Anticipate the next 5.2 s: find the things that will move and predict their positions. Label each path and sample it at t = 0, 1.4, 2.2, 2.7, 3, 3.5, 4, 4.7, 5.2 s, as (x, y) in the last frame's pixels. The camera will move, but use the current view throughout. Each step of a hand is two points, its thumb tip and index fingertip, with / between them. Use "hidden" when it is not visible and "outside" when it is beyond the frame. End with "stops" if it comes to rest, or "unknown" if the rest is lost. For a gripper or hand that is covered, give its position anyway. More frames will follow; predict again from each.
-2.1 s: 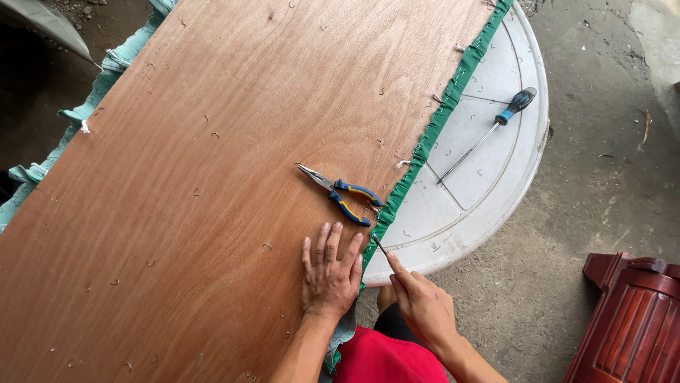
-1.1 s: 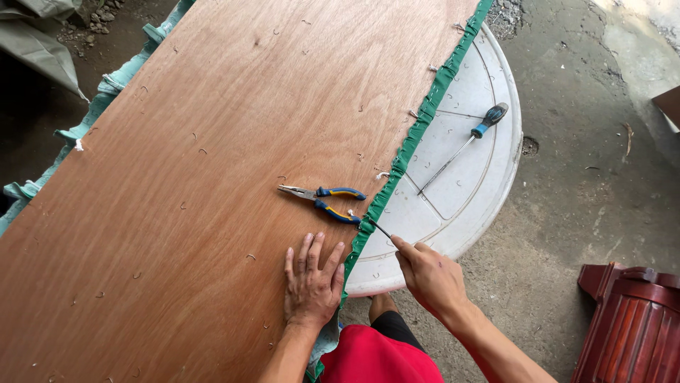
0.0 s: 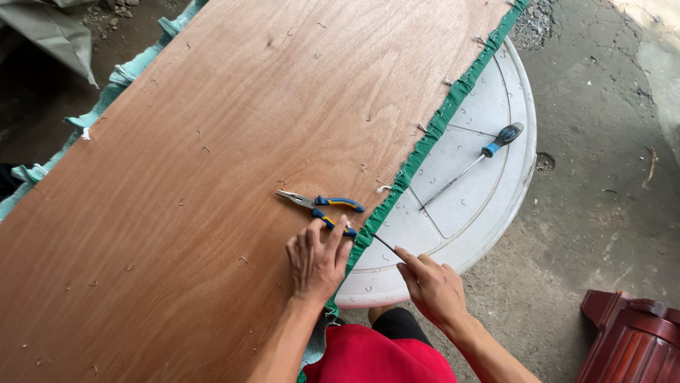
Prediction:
black-shafted screwdriver with yellow and black handle: (397, 253) (389, 249) (388, 249) (386, 249) (398, 238) (389, 232) stops
blue and yellow needle-nose pliers: (320, 207) (304, 184) stops
left hand: (350, 247)/(343, 219) (324, 245)/(319, 221) (327, 244)/(321, 220) (328, 243)/(322, 219) (328, 243)/(322, 219) (332, 237)/(325, 214) (331, 238)/(326, 212) (328, 241)/(324, 216) (326, 241)/(321, 216)
right hand: (401, 268)/(397, 249) (392, 269)/(387, 244) (388, 262)/(394, 249) (387, 261)/(389, 247) (394, 249)/(399, 224) (395, 255)/(389, 229) stops

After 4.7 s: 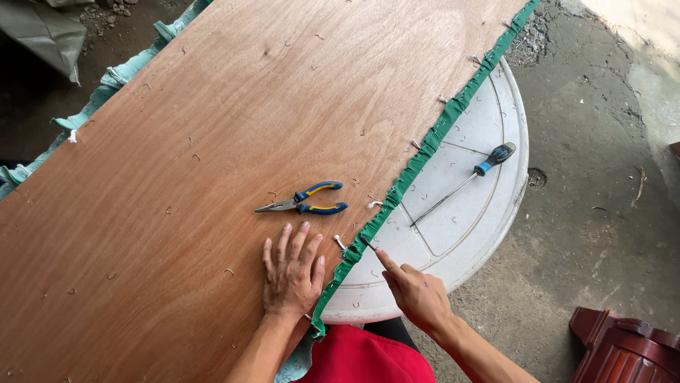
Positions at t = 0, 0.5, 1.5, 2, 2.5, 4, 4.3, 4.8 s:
black-shafted screwdriver with yellow and black handle: (378, 253) (379, 250) (386, 242) (383, 236) (379, 244) (386, 232) (401, 233) (399, 223)
right hand: (386, 277)/(377, 249) (387, 273)/(380, 247) (393, 261)/(385, 239) (391, 254)/(382, 232) (383, 259)/(379, 235) (386, 249)/(385, 226) (402, 252)/(400, 229) (403, 237)/(398, 220)

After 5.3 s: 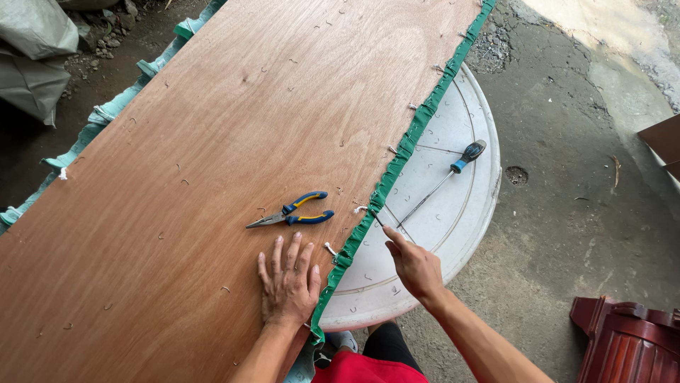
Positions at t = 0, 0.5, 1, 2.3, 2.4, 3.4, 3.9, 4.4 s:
right hand: (387, 245)/(384, 228) (393, 245)/(388, 230) (393, 251)/(386, 232) (397, 249)/(388, 232) (396, 248)/(387, 231) (395, 251)/(390, 233) (400, 251)/(396, 227) (398, 232)/(392, 222)

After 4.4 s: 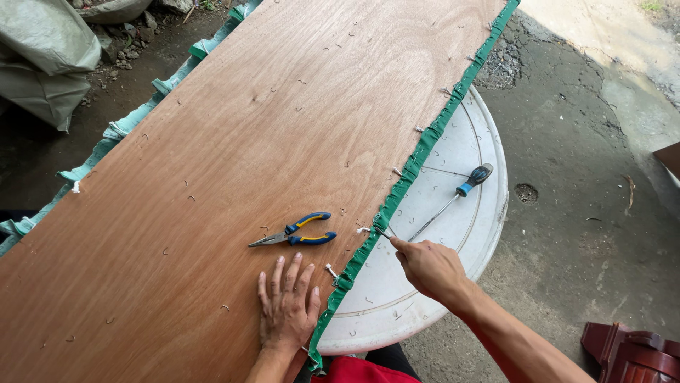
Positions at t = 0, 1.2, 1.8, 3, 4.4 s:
black-shafted screwdriver with yellow and black handle: (392, 240) (398, 236) (389, 234) (402, 256) (399, 227)
right hand: (400, 252)/(395, 241) (404, 251)/(400, 237) (395, 251)/(394, 241) (403, 261)/(406, 245) (411, 241)/(402, 227)

